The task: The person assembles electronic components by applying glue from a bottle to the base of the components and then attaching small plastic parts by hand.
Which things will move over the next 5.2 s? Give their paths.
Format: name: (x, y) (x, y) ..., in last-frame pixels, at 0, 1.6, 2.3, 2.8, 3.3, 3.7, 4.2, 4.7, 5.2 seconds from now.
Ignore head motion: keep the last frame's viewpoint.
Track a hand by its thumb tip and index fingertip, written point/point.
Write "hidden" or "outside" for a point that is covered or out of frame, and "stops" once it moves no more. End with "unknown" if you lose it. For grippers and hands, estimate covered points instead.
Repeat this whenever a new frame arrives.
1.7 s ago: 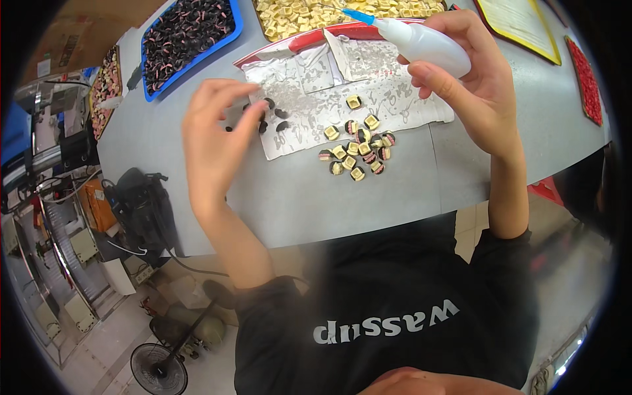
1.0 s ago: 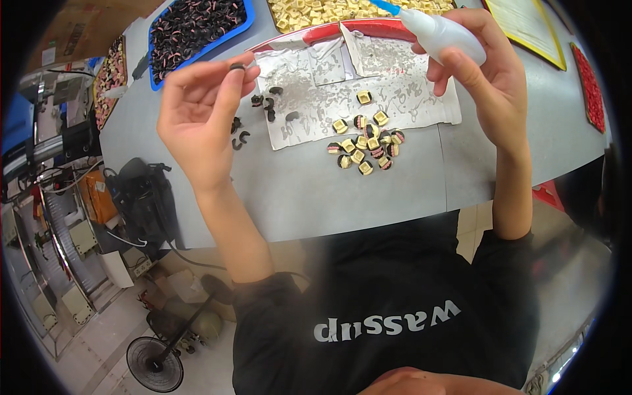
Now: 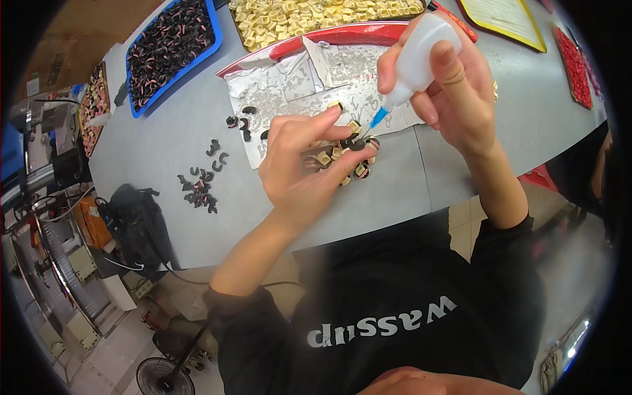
white glue bottle with blue nozzle: (422, 57) hidden (408, 68) (410, 69) (418, 63) (410, 70) (409, 70) (423, 68) (477, 19)
left hand: (363, 152)/(335, 109) (364, 151)/(322, 109) (369, 153)/(332, 114) (373, 157)/(337, 114) (371, 155)/(337, 114) (372, 156)/(338, 115) (365, 150)/(326, 112) (365, 152)/(321, 114) (369, 157)/(330, 121)

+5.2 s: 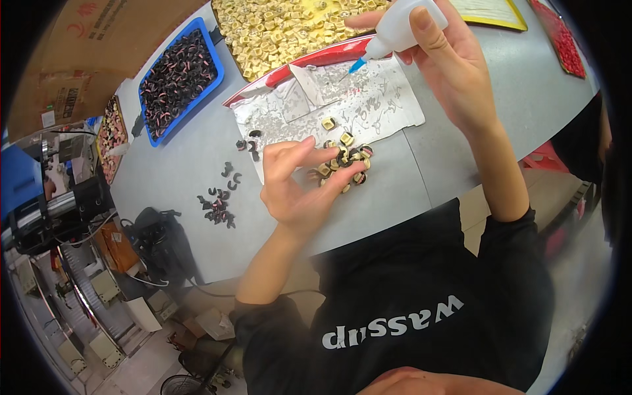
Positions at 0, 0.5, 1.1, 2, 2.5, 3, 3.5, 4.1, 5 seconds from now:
white glue bottle with blue nozzle: (405, 26) (405, 100) (397, 99) stops
black curved plastic piece: (343, 160) (357, 175) (353, 164) (360, 169) (364, 178) (365, 180) (368, 181) (381, 197) (358, 188)
cream plastic figure head: hidden hidden (464, 99) (381, 157) (371, 177) (373, 180) (374, 181) (387, 197) (364, 185)
left hand: (362, 164)/(317, 137) (368, 172)/(338, 164) (360, 162)/(333, 147) (369, 169)/(342, 152) (373, 181)/(354, 166) (373, 182)/(350, 169) (378, 183)/(360, 171) (380, 194)/(377, 186) (366, 203)/(357, 174)
right hand: (445, 24)/outside (411, 114)/(409, 94) (451, 107)/(459, 89) (390, 165)/(386, 143) (376, 181)/(376, 165) (378, 183)/(383, 152) (380, 185)/(387, 150) (392, 205)/(399, 158) (385, 186)/(390, 152)

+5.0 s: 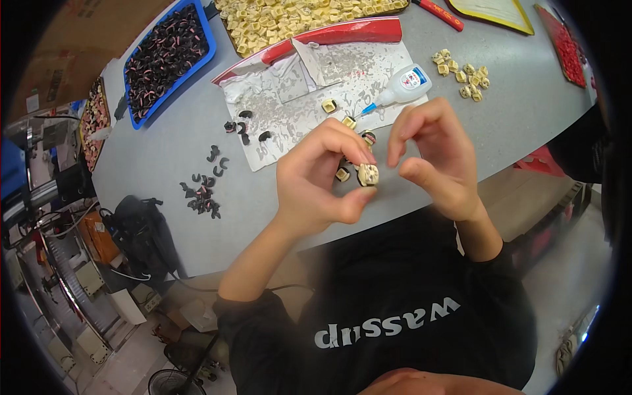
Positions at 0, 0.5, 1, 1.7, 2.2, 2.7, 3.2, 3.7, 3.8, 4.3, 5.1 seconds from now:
black curved plastic piece: (362, 178) (374, 187) (366, 187) (366, 186) (373, 178) (377, 188) hidden hidden hidden (366, 179) (371, 183)
cream plastic figure head: (368, 175) (380, 184) (373, 184) (373, 185) (381, 176) (383, 185) (381, 201) (379, 208) (380, 208) (375, 177) (380, 182)
left hand: (369, 194)/(363, 162) (370, 202)/(381, 154) (360, 196)/(381, 153) (361, 196)/(385, 160) (385, 185)/(371, 169) (393, 196)/(379, 184) (382, 202)/(373, 195) (372, 212)/(370, 204) (371, 211)/(370, 203) (374, 183)/(363, 167) (372, 205)/(376, 168)
right hand: (394, 177)/(401, 139) (378, 207)/(368, 169) (370, 191)/(370, 170) (369, 185)/(363, 168) (375, 195)/(377, 168) (378, 200)/(377, 173) (378, 210)/(379, 189) (377, 218)/(378, 199) (378, 217)/(380, 199) (373, 196)/(379, 171) (376, 190)/(374, 167)

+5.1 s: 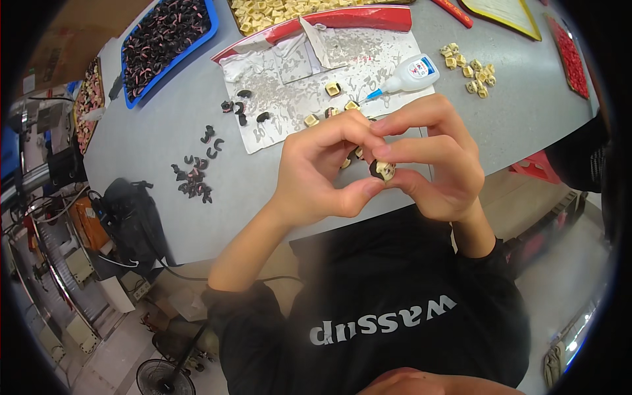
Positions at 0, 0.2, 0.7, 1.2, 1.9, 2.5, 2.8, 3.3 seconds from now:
black curved plastic piece: (375, 170) (377, 166) (380, 161) (373, 156) (383, 162) (396, 174) (403, 181) (401, 185)
cream plastic figure head: (385, 170) (386, 167) (389, 159) (380, 155) (388, 159) (403, 162) (410, 175) (409, 179)
left hand: (375, 194)/(382, 154) (380, 189)/(381, 150) (386, 181)/(377, 147) (366, 161)/(371, 140) (365, 158)/(378, 147) (388, 174)/(385, 154) (386, 174)/(388, 165) (384, 180)/(387, 170)
right hand: (379, 178)/(382, 151) (381, 174)/(383, 147) (386, 163)/(382, 142) (383, 152)/(377, 137) (385, 159)/(382, 140) (395, 158)/(389, 143) (396, 172)/(393, 154) (395, 174)/(390, 157)

